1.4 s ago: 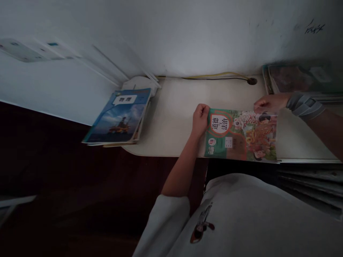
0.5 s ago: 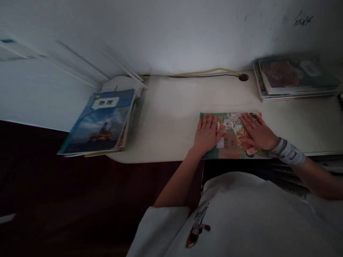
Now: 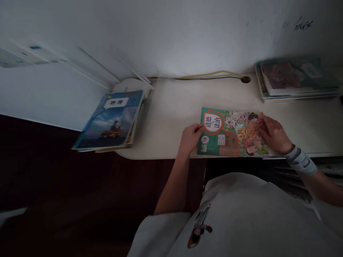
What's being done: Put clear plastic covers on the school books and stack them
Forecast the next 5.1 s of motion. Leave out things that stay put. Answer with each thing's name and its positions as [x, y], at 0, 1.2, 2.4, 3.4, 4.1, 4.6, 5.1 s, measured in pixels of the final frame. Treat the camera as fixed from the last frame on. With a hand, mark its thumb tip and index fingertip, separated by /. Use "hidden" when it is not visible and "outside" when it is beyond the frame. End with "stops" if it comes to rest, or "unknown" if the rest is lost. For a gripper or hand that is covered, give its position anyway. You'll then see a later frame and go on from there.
green illustrated textbook in clear cover: [234, 133] [237, 131] [240, 140] [241, 141] [238, 135] [252, 80] [251, 98]
left hand: [204, 127]/[205, 129] [207, 113]/[206, 110] [225, 121]/[226, 115] [216, 124]/[216, 127] [201, 123]/[208, 121] [217, 100]/[224, 102] [209, 100]/[216, 96]
right hand: [259, 128]/[260, 115] [260, 112]/[262, 105] [255, 117]/[252, 112] [261, 123]/[267, 118] [263, 147]/[252, 142] [284, 93]/[282, 94] [272, 88]/[297, 47]

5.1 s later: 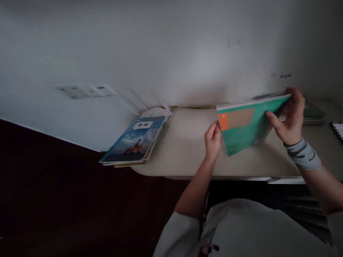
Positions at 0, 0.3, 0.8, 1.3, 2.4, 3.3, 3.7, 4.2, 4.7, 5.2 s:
green illustrated textbook in clear cover: [249, 123] [250, 130] [251, 128] [245, 122] [231, 137] [238, 149] [240, 149] [239, 150] [238, 147] [237, 145]
left hand: [218, 124]/[224, 122] [217, 128]/[223, 125] [224, 129]/[222, 127] [225, 131]/[219, 138] [195, 127]/[196, 128] [238, 166]/[235, 148] [217, 141]/[214, 133] [220, 132]/[219, 131] [219, 127]/[218, 127] [207, 128]/[202, 122]
right hand: [263, 116]/[275, 93] [224, 119]/[226, 113] [222, 108]/[222, 107] [271, 117]/[275, 115] [256, 152]/[245, 147] [250, 157]/[247, 142] [256, 139]/[256, 130] [242, 131]/[245, 127] [244, 123]/[247, 122] [260, 116]/[263, 111]

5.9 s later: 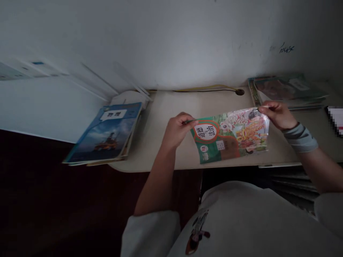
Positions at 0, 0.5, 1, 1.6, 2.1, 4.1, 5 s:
green illustrated textbook in clear cover: [231, 135] [231, 140] [231, 140] [231, 143] [233, 151] [322, 67] [298, 84]
left hand: [198, 123]/[196, 125] [206, 123]/[200, 124] [226, 118]/[227, 121] [220, 122]/[217, 123] [216, 127]/[211, 129] [285, 102]/[289, 98] [260, 108]/[257, 94]
right hand: [258, 111]/[262, 116] [248, 115]/[253, 117] [231, 119]/[233, 119] [239, 115]/[241, 115] [243, 122]/[246, 123] [322, 85]/[326, 77] [285, 96]/[284, 96]

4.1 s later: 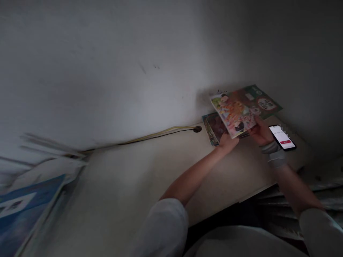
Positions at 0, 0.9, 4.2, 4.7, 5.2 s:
green illustrated textbook in clear cover: [244, 109] [234, 123] [228, 128] stops
clear plastic book cover: hidden hidden [197, 190] [177, 192] [177, 192]
left hand: [237, 132]/[240, 127] [218, 143]/[212, 131] [155, 214]/[163, 219] outside [177, 241]/[171, 210]
right hand: [256, 117]/[255, 111] [236, 127]/[235, 127] unknown

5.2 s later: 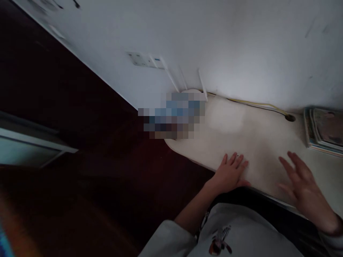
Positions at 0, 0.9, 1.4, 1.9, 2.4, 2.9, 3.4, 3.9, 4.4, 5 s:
blue physics textbook with oil rig picture: [173, 116] [175, 116] [221, 128] [260, 154] [249, 150] [244, 159] [245, 159] [243, 157] [240, 157] [245, 158]
left hand: [249, 184]/[247, 162] [185, 119]/[181, 121] [216, 115]/[210, 122] [261, 149]/[256, 154] [223, 136]/[221, 138] [210, 155]/[207, 146] [266, 195]/[275, 172] [269, 187]/[276, 182] [265, 187]/[271, 183] [279, 190]/[283, 184]
right hand: [278, 183]/[278, 164] [265, 174]/[266, 158] [264, 174]/[266, 157] [267, 176]/[265, 161] [287, 162]/[280, 165] [288, 160]/[281, 162] [279, 157]/[273, 149] [281, 177]/[283, 164] [284, 175]/[280, 165] [292, 174]/[286, 166]

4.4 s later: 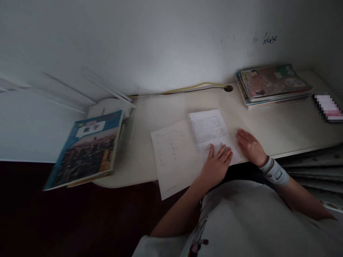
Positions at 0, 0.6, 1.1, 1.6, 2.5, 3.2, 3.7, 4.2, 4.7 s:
blue physics textbook with oil rig picture: [194, 151] [199, 149] [205, 149] [205, 147] [205, 146] [209, 145] [212, 147] [212, 144] [220, 132]
clear plastic book cover: hidden hidden hidden hidden [228, 132] [230, 128] [228, 125] [222, 110] [213, 96]
left hand: [227, 162]/[232, 155] [238, 158]/[241, 150] [243, 174]/[249, 164] unknown
right hand: [239, 142]/[234, 136] [243, 139]/[238, 134] [242, 139]/[243, 127] [241, 141]/[242, 127] [230, 160]/[223, 142] [239, 156]/[231, 149] [248, 149]/[240, 144] [248, 134]/[255, 125] unknown

